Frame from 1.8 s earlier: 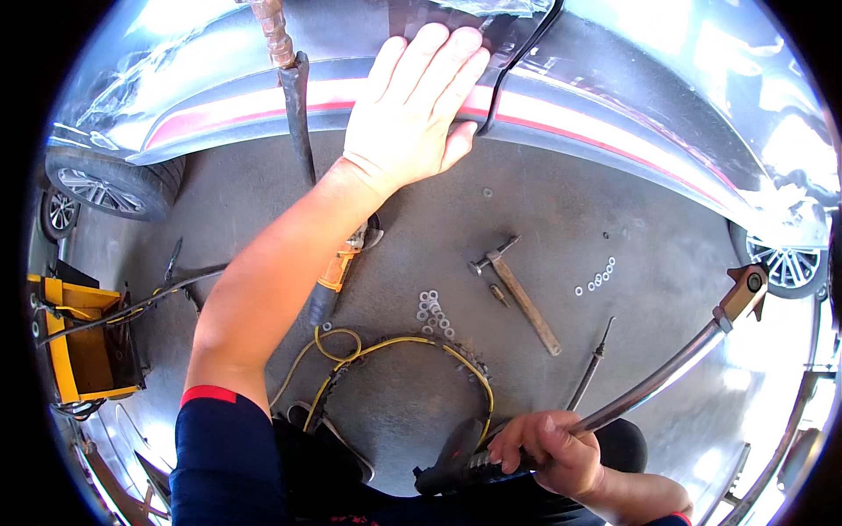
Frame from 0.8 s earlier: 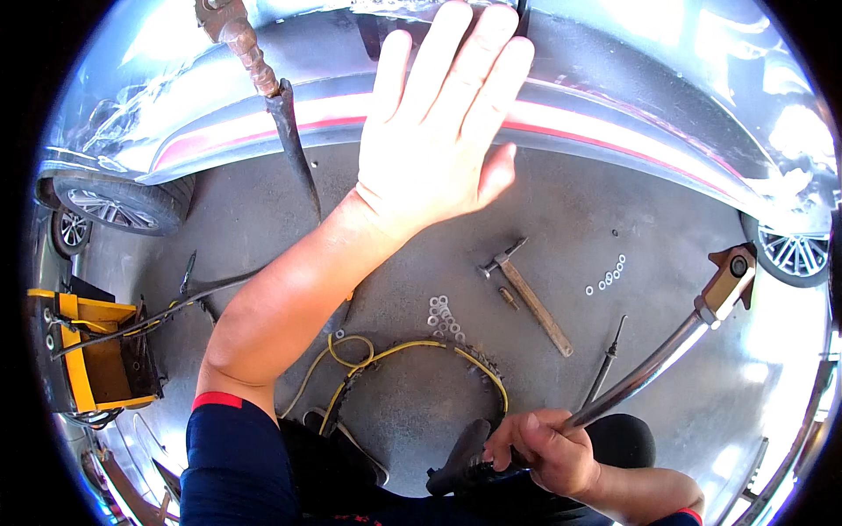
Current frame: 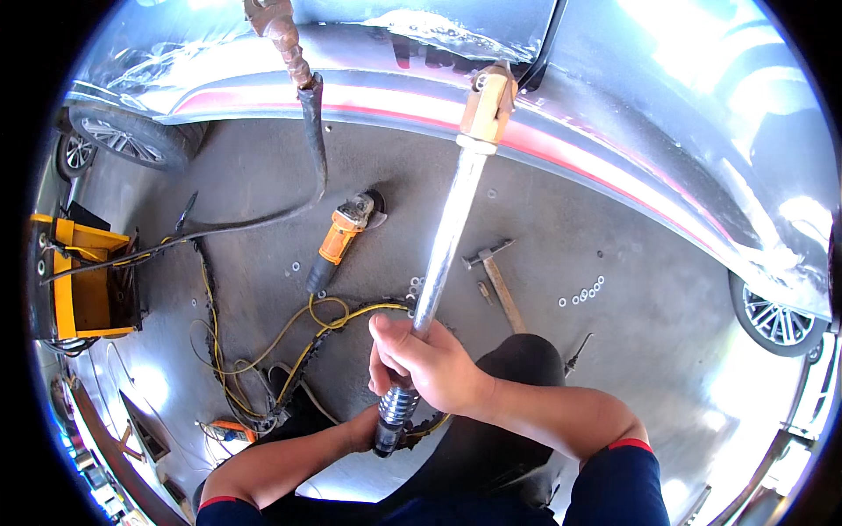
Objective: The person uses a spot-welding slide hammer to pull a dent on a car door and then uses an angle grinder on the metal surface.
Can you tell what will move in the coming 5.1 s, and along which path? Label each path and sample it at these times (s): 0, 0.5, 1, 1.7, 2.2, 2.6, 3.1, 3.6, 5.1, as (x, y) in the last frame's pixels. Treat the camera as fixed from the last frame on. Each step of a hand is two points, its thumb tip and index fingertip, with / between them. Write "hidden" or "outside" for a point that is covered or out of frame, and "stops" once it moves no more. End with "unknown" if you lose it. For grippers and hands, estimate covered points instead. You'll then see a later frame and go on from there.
spot-welding slide hammer: (430, 297) (440, 297) (439, 293) (420, 302) (401, 311) (410, 308) (410, 308) (417, 310) (405, 296)
left hand: (404, 405)/(415, 414) (406, 411)/(418, 424) (402, 410)/(417, 424) (375, 426)/(385, 432) (355, 457)/(361, 439) (365, 446)/(371, 441) (365, 445)/(371, 436) (361, 438)/(377, 438) (352, 420)/(360, 414)
right hand: (376, 319)/(405, 368) (387, 316)/(404, 372) (382, 317)/(413, 365) (354, 370)/(352, 355) (359, 377)/(365, 343) (364, 367)/(374, 343) (353, 375)/(356, 352) (345, 389)/(341, 369) unknown

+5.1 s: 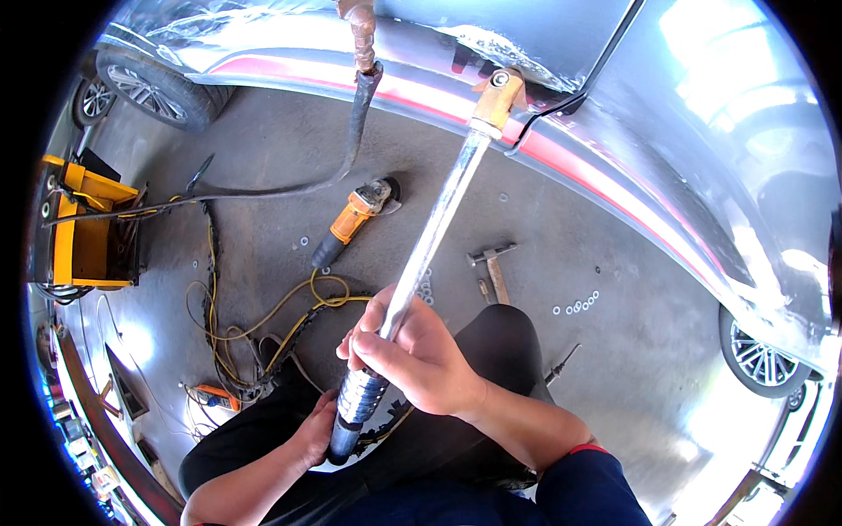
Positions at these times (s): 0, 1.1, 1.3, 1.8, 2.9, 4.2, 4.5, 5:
spot-welding slide hammer: (408, 283) (397, 275) (396, 278) (406, 276) (392, 273) (373, 286) (369, 283) (372, 277)
left hand: (341, 396)/(348, 392) (338, 394)/(345, 387) (327, 388)/(339, 386) (313, 392)/(326, 385) (323, 388)/(334, 386) (300, 414)/(300, 398) (288, 413)/(297, 403) (294, 413)/(307, 403)

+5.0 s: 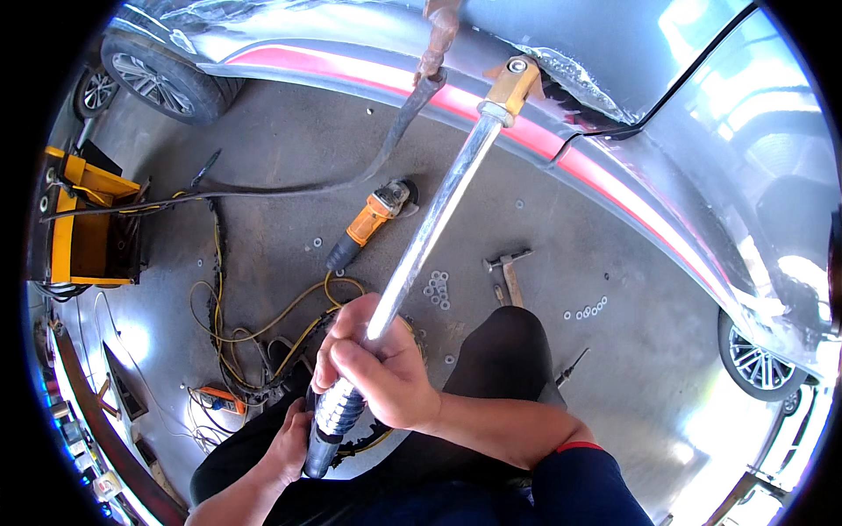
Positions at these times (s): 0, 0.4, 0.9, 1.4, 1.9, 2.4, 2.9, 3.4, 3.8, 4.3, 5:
spot-welding slide hammer: (401, 283) (377, 261) (407, 285) (406, 285) (414, 287) (417, 284) (397, 269) (408, 287) (415, 290) stops
left hand: (312, 419)/(324, 408) (276, 389)/(278, 365) (327, 415)/(342, 412) (328, 417)/(342, 417) (325, 413)/(341, 418) (330, 421)/(340, 419) (283, 391)/(298, 382) (327, 410)/(343, 419) (329, 413)/(345, 421) (329, 412)/(345, 418) (334, 416)/(349, 420)
right hand: (338, 349)/(338, 335) (329, 342)/(338, 286) (361, 363)/(367, 324) (363, 362)/(367, 327) (396, 240)/(376, 220) (371, 288)/(348, 236) (335, 333)/(349, 271) (367, 362)/(375, 329) (374, 360)/(382, 333) (374, 353)/(384, 335) (372, 350)/(381, 333)

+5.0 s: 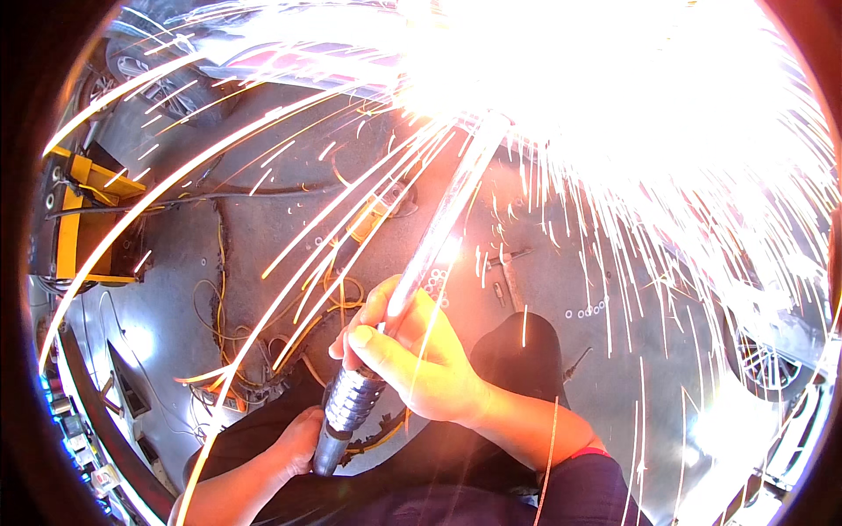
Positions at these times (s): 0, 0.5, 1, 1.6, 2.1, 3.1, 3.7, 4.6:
left hand: (330, 412)/(345, 416) (318, 412)/(335, 419) (302, 418)/(321, 419) (315, 422)/(328, 413) (323, 423)/(337, 421) (323, 420)/(336, 417) (327, 416)/(340, 419) (330, 421)/(343, 421)
right hand: (358, 336)/(367, 320) (368, 241)/(363, 221) (341, 304)/(326, 254) (324, 357)/(319, 346) (329, 340)/(320, 332) (324, 336)/(321, 302) (337, 325)/(327, 334) (355, 270)/(346, 260)

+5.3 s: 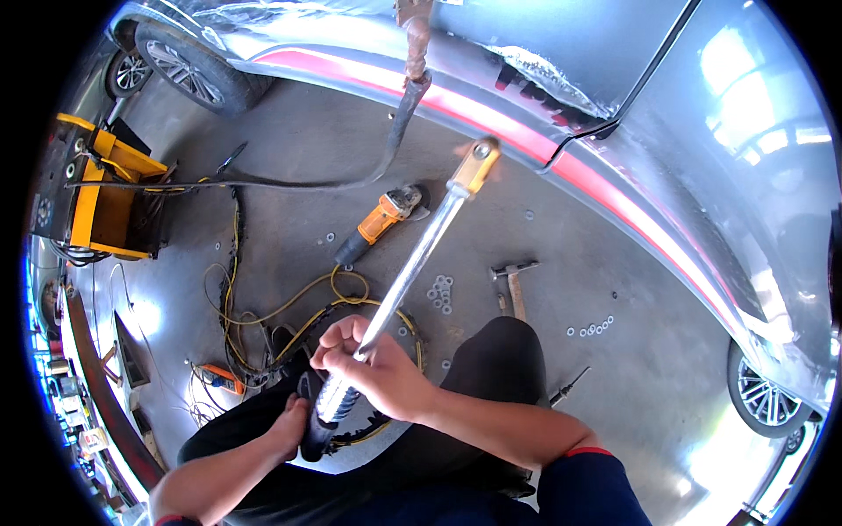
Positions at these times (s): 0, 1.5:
spot-welding slide hammer: (391, 304) (408, 329)
left hand: (305, 399)/(308, 394) (386, 258)/(378, 253)
right hand: (329, 360)/(330, 349) (400, 255)/(423, 265)

